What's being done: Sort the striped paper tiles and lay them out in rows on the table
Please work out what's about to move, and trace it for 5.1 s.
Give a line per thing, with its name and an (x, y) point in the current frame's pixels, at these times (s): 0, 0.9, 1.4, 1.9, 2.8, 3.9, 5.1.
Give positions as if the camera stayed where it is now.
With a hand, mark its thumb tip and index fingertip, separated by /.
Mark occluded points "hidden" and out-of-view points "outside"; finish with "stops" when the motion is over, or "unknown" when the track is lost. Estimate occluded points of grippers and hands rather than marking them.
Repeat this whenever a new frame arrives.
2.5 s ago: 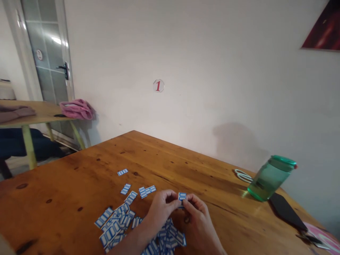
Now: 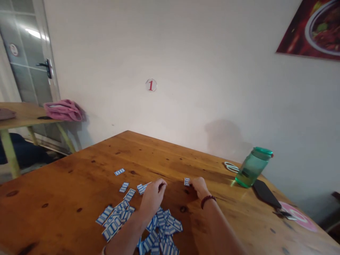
pile of blue-striped paper tiles: (143, 225) (143, 225) (143, 225) (143, 225) (149, 234) (148, 236) (151, 234)
left hand: (164, 186)/(168, 188) (164, 187)/(169, 190) (165, 188)/(169, 191) (163, 187)/(168, 190) (147, 201)/(151, 201) (159, 206)/(164, 207) (139, 188)/(142, 189)

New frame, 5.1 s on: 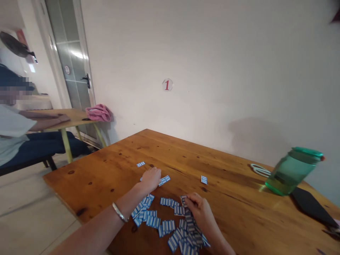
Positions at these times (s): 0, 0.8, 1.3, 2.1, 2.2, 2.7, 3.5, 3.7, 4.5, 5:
bunch of blue-striped paper tiles: (184, 201) (192, 196) (192, 193) (190, 191) (190, 190) (197, 190) stops
blue-striped paper tile: (141, 164) (141, 164) (141, 164) (141, 164) (141, 164) (141, 164) hidden hidden (142, 170) (188, 185)
left hand: (157, 179)/(160, 180) (190, 190)/(190, 182) (193, 188)/(193, 192) (190, 195)/(196, 192) (189, 194)/(194, 191) (178, 192)/(181, 187) (139, 168)/(143, 170) (139, 165)/(142, 168) (145, 169)/(145, 167) (191, 185)/(189, 182)
right hand: (184, 198)/(185, 209) (191, 192)/(193, 196) (193, 191)/(193, 193) (190, 193)/(189, 194) (190, 193)/(189, 194) (197, 192)/(197, 191) (197, 192)/(196, 190) (197, 191)/(196, 190) stops

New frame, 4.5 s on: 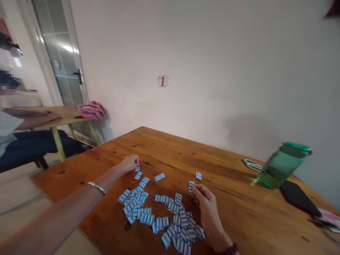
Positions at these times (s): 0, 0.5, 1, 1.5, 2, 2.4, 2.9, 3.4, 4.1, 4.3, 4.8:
blue-striped paper tile: (138, 168) (183, 181) (189, 185) hidden hidden hidden hidden hidden hidden hidden hidden
blue-striped paper tile: (138, 176) (138, 176) (138, 176) (138, 176) (140, 176) (142, 176) (141, 177) (139, 177) (189, 187) hidden hidden
left hand: (141, 167)/(140, 164) (186, 181)/(184, 178) (191, 190)/(193, 189) (186, 191)/(190, 184) (138, 173)/(141, 173) (138, 172)/(141, 175) (139, 176)/(142, 177) (139, 178)/(142, 176) (190, 189)/(186, 186) (186, 188)/(185, 184) (187, 191)/(185, 189)

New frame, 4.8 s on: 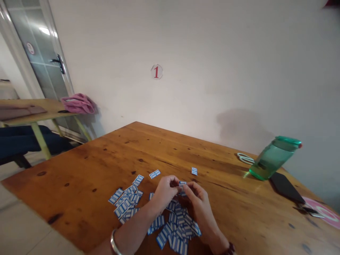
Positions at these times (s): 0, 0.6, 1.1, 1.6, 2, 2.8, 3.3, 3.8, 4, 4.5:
pile of blue-striped paper tiles: (159, 216) (159, 216) (159, 216) (159, 216) (159, 216) (159, 216) (159, 214) (170, 220) stops
left hand: (182, 188)/(180, 186) (186, 188)/(183, 189) (185, 186)/(181, 185) (188, 188)/(186, 188) (189, 187)/(187, 188) (181, 216)/(186, 191) (131, 242)/(137, 212) (126, 229)/(128, 203) (109, 206)/(114, 197) (110, 195)/(112, 198)
right hand: (184, 185)/(183, 190) (187, 184)/(185, 191) (188, 184)/(190, 189) unknown

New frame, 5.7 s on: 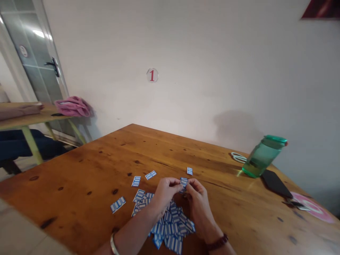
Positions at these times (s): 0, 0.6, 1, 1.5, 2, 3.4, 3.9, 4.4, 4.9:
left hand: (185, 187)/(186, 189) (185, 187)/(180, 185) (183, 185)/(176, 187) (180, 186)/(178, 189) (181, 183)/(180, 187) (182, 185)/(181, 192) (182, 185)/(180, 192) (177, 185)/(179, 180) (182, 186)/(185, 187)

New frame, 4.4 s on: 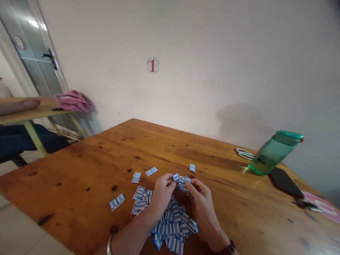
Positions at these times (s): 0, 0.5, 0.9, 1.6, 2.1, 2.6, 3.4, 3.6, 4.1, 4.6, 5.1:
bunch of blue-striped paper tiles: (183, 183) (183, 183) (182, 184) (185, 184) (163, 166) (141, 158) (140, 163) (141, 162) (146, 165) (167, 175) (166, 178)
pile of blue-striped paper tiles: (168, 219) (168, 219) (168, 219) (168, 219) (168, 219) (158, 221) (156, 222) (157, 221) (165, 220) stops
left hand: (179, 182)/(181, 177) (184, 184)/(187, 185) (185, 185)/(189, 183) (188, 188)/(194, 186) (167, 166)/(168, 164) (144, 158)/(143, 157) (142, 162)/(142, 161) (143, 162)/(142, 161) (149, 163)/(149, 163) (166, 175)/(169, 177) (166, 177)/(169, 181)
right hand: (186, 181)/(186, 184) (185, 182)/(185, 186) (183, 184)/(182, 185) (184, 187)/(188, 187) (179, 189)/(176, 184) (169, 202)/(158, 195) (149, 206)/(143, 207) (148, 209)/(143, 207) (156, 190)/(157, 195) (170, 178)/(171, 182) (168, 178)/(169, 183)

